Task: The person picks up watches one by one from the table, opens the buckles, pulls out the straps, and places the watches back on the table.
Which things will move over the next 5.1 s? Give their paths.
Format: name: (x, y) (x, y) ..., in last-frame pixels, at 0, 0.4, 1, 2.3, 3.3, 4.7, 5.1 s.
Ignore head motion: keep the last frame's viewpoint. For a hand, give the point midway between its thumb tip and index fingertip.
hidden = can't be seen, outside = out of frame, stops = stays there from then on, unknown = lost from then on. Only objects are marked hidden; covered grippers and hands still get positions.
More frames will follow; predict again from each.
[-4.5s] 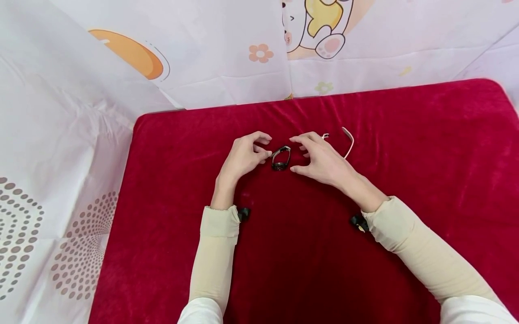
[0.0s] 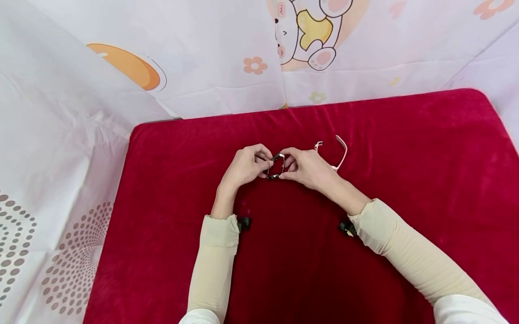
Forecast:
left hand: (270, 162) (270, 160) (269, 158) (274, 160) (276, 159) stops
right hand: (279, 166) (280, 162) (282, 159) (285, 161) (284, 158) stops

